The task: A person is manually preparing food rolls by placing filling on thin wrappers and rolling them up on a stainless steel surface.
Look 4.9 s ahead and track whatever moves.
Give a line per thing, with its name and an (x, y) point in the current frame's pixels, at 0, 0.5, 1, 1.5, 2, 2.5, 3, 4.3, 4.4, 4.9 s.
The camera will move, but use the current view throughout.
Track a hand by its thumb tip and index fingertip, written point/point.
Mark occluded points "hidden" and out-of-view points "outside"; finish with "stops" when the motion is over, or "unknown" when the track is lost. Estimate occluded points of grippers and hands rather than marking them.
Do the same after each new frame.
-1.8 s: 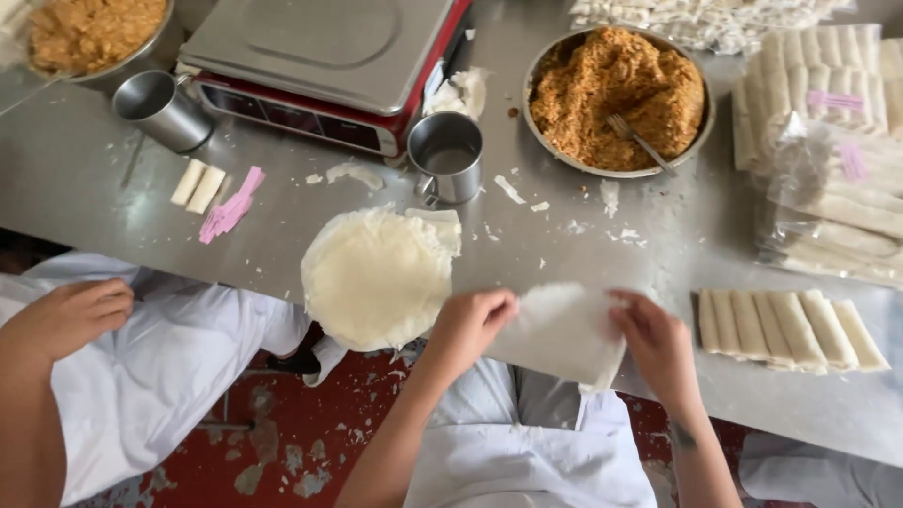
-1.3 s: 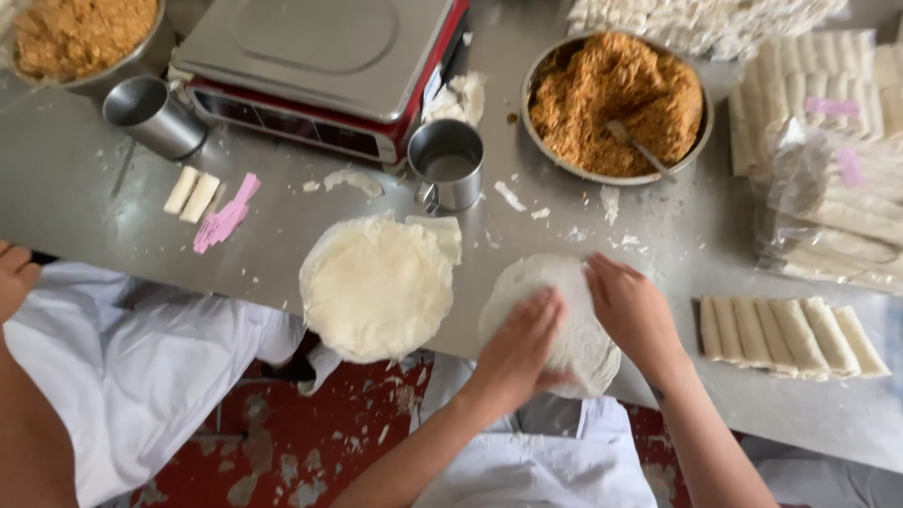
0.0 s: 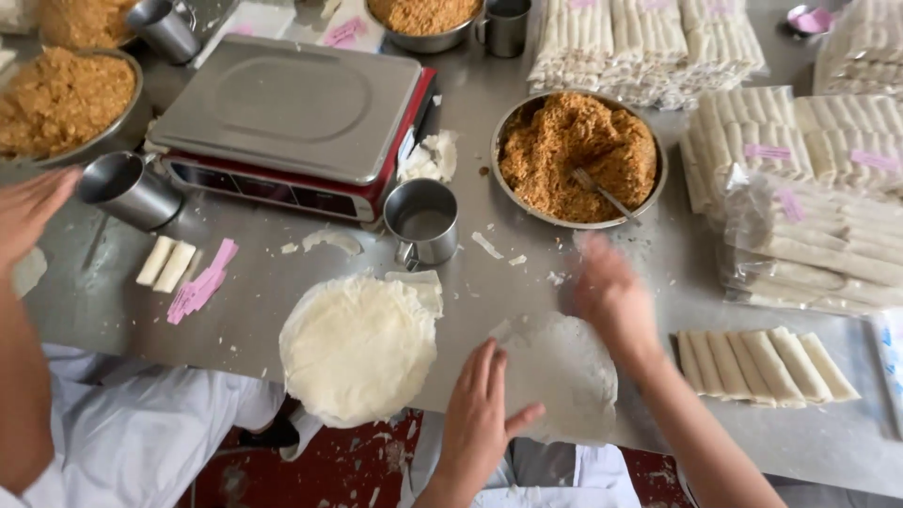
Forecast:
thin round wrapper: (550, 378) (548, 381) (548, 381) (548, 381) (548, 381) (548, 381) (548, 381) (548, 359) stops
metal fork: (608, 196) (584, 159) (598, 207) (609, 304) (584, 394) (570, 403) (575, 383) (606, 196) stops
portion of orange filling: hidden hidden hidden (577, 298) (546, 397) (546, 403) (547, 405) hidden hidden hidden
left hand: (547, 407)/(503, 347) (548, 371)/(528, 333) (549, 371)/(530, 336) (530, 408)/(515, 360) (515, 443)/(524, 380) (517, 448)/(520, 377) (521, 450)/(515, 371) (514, 376)/(526, 370) (520, 374)/(527, 365) (504, 383)/(497, 384)
right hand: (579, 273)/(582, 276) (605, 170)/(598, 168) (630, 212)/(590, 198) (623, 309)/(612, 305) (593, 401)/(591, 397) (575, 401)/(573, 396) (593, 393)/(599, 398) (583, 374)/(580, 369) (578, 373)/(579, 375) (594, 374)/(613, 381)

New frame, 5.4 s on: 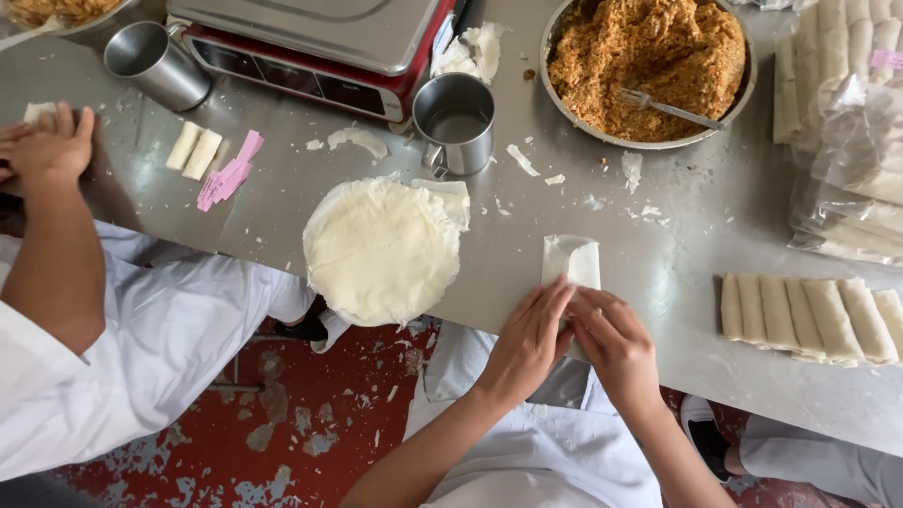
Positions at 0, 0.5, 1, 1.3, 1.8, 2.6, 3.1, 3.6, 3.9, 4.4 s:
thin round wrapper: (570, 271) (568, 271) (573, 262) (570, 258) (568, 253) (577, 366) (895, 320) stops
thin round wrapper: hidden hidden hidden hidden hidden hidden hidden hidden (381, 256) (519, 293)
left hand: (573, 323)/(571, 288) (560, 289)/(559, 278) (563, 263)/(565, 254) (557, 264)/(562, 239) (565, 263)/(563, 252) (576, 364)/(587, 348) (459, 301)/(451, 273) (430, 291)/(423, 282) (427, 276)/(424, 268) (567, 326)/(561, 300)
right hand: (578, 315)/(570, 305) (589, 288)/(586, 281) (591, 265)/(590, 259) (585, 266)/(594, 263) (578, 266)/(570, 246) (602, 381)/(574, 360) outside unknown

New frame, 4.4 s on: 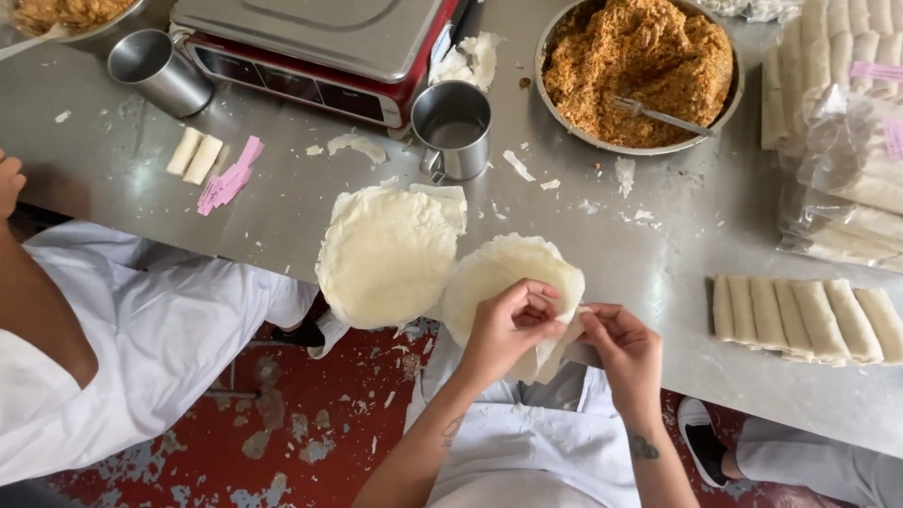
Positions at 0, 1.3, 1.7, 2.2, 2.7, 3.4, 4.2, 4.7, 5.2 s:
thin round wrapper: (516, 296) (414, 367) (560, 296) (559, 289) (574, 306) (564, 293) stops
left hand: (564, 328)/(557, 302) (394, 318)/(383, 299) (566, 321)/(570, 305) (583, 349)/(590, 334) (577, 363)/(582, 365) (617, 363)/(600, 356) (604, 355)/(598, 361) (604, 348)/(602, 353) (593, 346)/(590, 347)
right hand: (583, 320)/(581, 312) (502, 249)/(508, 209) (631, 347)/(618, 334) (600, 362)/(599, 349) (647, 339)/(634, 343) (624, 359)/(627, 333) (608, 362)/(635, 341) (611, 364)/(629, 346) (622, 350)/(628, 353)

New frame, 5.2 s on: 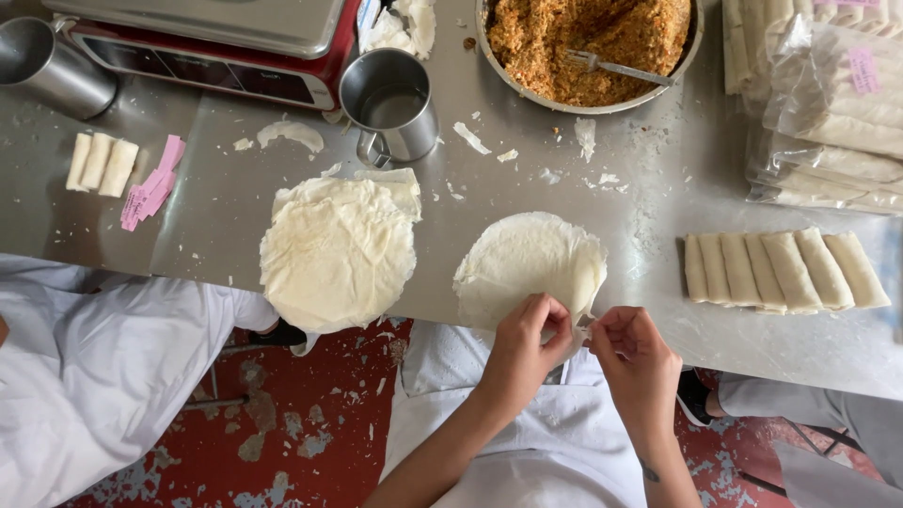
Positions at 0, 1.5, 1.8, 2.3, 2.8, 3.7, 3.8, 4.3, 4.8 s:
thin round wrapper: (532, 274) (526, 279) (524, 278) (521, 277) (521, 278) (547, 280) (546, 279) (541, 276) (558, 303)
left hand: (564, 327)/(561, 329) (574, 309)/(564, 320) (573, 308)/(562, 311) (577, 304)/(570, 309) (569, 308)/(575, 307) (527, 295)/(532, 274) (516, 289)/(509, 269) (562, 279)/(554, 243) (543, 258)/(541, 254)
right hand: (595, 327)/(602, 330) (598, 322)/(597, 329) (601, 313)/(596, 313) (585, 311)/(583, 310) (599, 306)/(588, 306) (608, 311)/(603, 293) (603, 311)/(603, 299) (577, 271)/(590, 232) (586, 271)/(595, 264)

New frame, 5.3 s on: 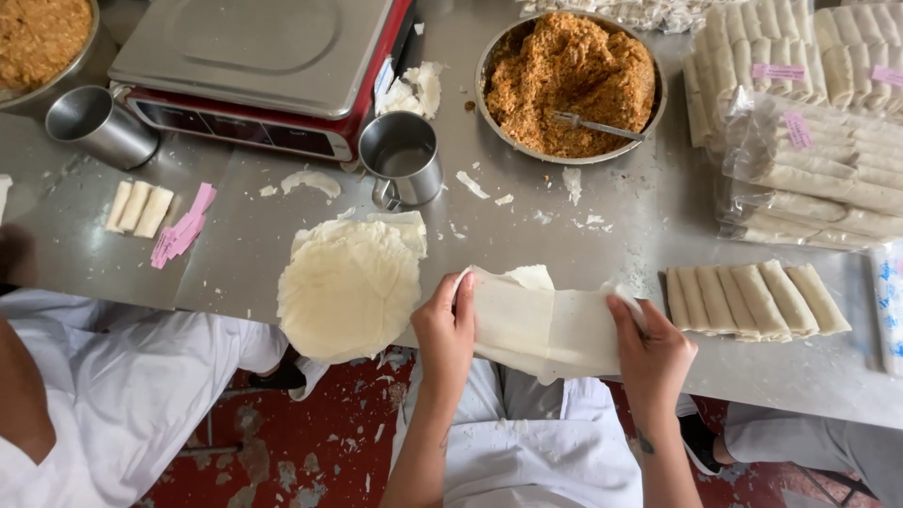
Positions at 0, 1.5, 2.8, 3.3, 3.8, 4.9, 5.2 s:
thin round wrapper: (581, 333) (552, 346) (543, 351) (559, 349) (621, 293) (527, 310) (536, 312)
thin round wrapper: (505, 313) (536, 329) (514, 330) (515, 327) (374, 316) (349, 289) (349, 289)
left hand: (473, 282)/(480, 284) (542, 323)/(541, 320) (523, 331)/(518, 329) (509, 330)/(504, 315) (352, 326)/(337, 310) (508, 270)/(513, 248) (562, 339)/(546, 282)
right hand: (611, 302)/(631, 346) (565, 312)/(565, 311) (567, 333)/(573, 344) (609, 320)/(615, 325) (623, 291)/(628, 271) (583, 299)/(594, 269) (556, 283)/(553, 253)

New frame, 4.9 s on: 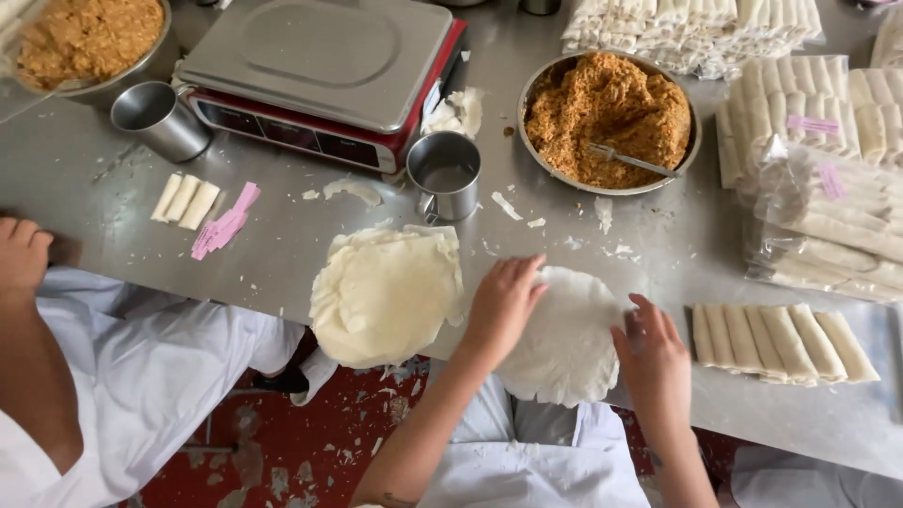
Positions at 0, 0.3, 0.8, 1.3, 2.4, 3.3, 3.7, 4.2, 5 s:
metal fork: (634, 161) (634, 161) (634, 161) (634, 161) (605, 126) (634, 266) (595, 365) (579, 361) hidden
thin round wrapper: (559, 336) (566, 339) (551, 346) (554, 333) (558, 342) (558, 342) (558, 342) (558, 342) (572, 321)
portion of orange filling: hidden hidden hidden hidden hidden (601, 260) (557, 363) (557, 369) hidden
left hand: (538, 295)/(545, 274) (587, 368)/(575, 311) (592, 417)/(587, 396) (558, 382)/(511, 313) (581, 360)/(570, 316) (558, 387)/(546, 322) (537, 403)/(534, 338) (508, 395)/(510, 349) (550, 315)/(551, 296)
right hand: (610, 331)/(623, 302) (584, 312)/(581, 283) (383, 188)/(433, 223) (569, 305)/(552, 265) (618, 133)/(602, 123) (649, 276)/(644, 275) (615, 371)/(608, 364) (593, 364)/(589, 360) (618, 247)/(612, 201)

